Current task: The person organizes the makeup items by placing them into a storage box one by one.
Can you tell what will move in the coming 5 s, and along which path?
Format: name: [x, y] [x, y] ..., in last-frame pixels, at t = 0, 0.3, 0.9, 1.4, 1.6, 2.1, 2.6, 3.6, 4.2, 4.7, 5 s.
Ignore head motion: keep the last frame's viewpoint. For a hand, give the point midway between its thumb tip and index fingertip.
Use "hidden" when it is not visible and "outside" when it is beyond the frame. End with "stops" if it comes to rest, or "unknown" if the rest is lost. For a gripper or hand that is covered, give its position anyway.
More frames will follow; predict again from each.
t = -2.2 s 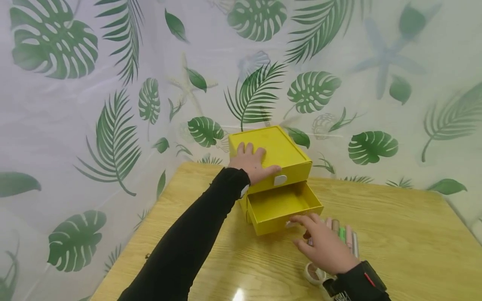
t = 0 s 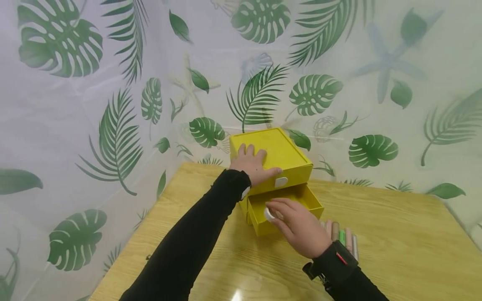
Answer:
round white makeup compact: [270, 214] [262, 214] [260, 216] hidden hidden hidden [262, 214] stops
right hand: [273, 208] [266, 207] [265, 209] [260, 209] [261, 208] [262, 206] [267, 199] [319, 243] [320, 251] stops

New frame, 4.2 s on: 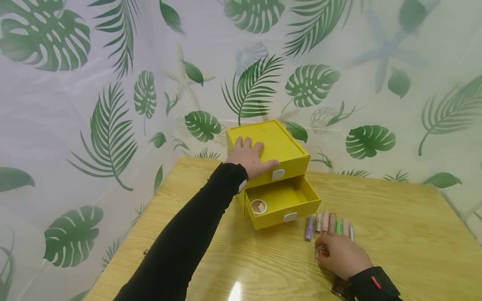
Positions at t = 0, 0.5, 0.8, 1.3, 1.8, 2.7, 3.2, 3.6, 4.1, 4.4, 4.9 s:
small clear palette with red shades: [321, 253] [318, 253] [317, 254] [308, 236] [293, 209] [276, 201] [271, 204] stops
right hand: [317, 243] [316, 246] [315, 246] [305, 229] [294, 206] [277, 198] [277, 198] [278, 198] [277, 194] [279, 195] [315, 195]

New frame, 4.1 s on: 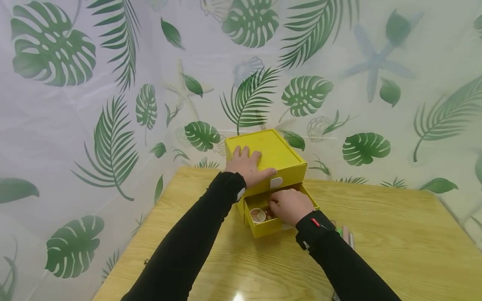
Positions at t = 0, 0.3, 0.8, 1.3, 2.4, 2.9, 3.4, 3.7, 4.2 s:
brown eyeshadow palette: [335, 297] [335, 297] [335, 297] [335, 297] [343, 289] [335, 284] [326, 278] [320, 231] [298, 205]
right hand: [275, 200] [278, 201] [313, 201] [331, 214] [339, 280] unknown

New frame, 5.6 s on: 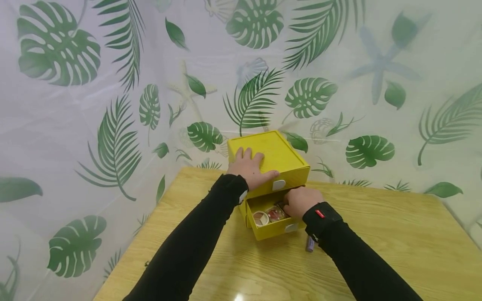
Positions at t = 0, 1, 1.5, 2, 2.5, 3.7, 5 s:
yellow drawer with white handle: [284, 214] [284, 214] [283, 214] [279, 210] [276, 204] [276, 200] [276, 200]
right hand: [292, 205] [301, 216] [293, 222] [288, 213] [283, 204] [288, 202] [285, 227]

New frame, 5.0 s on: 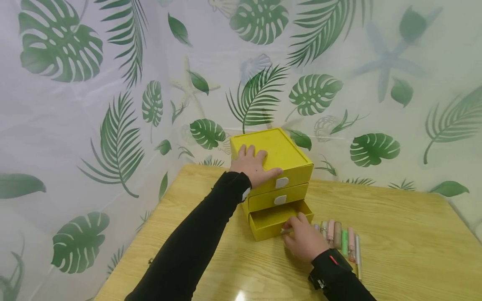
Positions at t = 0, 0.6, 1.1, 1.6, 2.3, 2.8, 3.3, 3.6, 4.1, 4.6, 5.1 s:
yellow drawer with white handle: [279, 222] [284, 228] stops
slim silver and gold makeup pen: [359, 256] [359, 256] [359, 256] [359, 256] [370, 264] [369, 272] [351, 273] [344, 253] [305, 234] [285, 231] hidden
right hand: [288, 225] [293, 241] [309, 240] [368, 243] [357, 246] [363, 258] [354, 263] [342, 247] [309, 226] [292, 223] [294, 228]

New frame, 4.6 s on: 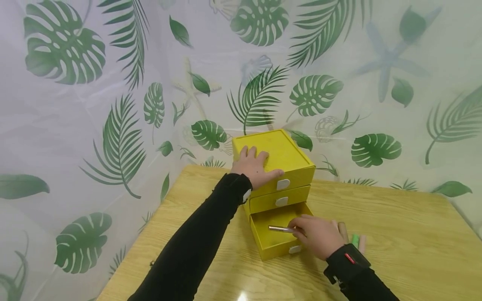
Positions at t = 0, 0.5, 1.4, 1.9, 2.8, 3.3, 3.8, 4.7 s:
pink lip gloss tube: [362, 245] [362, 245] [362, 245] [362, 245] [366, 260] [366, 271] [358, 273] [317, 246]
right hand: [294, 224] [296, 229] [305, 221] [351, 230] [360, 246] [360, 257] [357, 263] [314, 236]

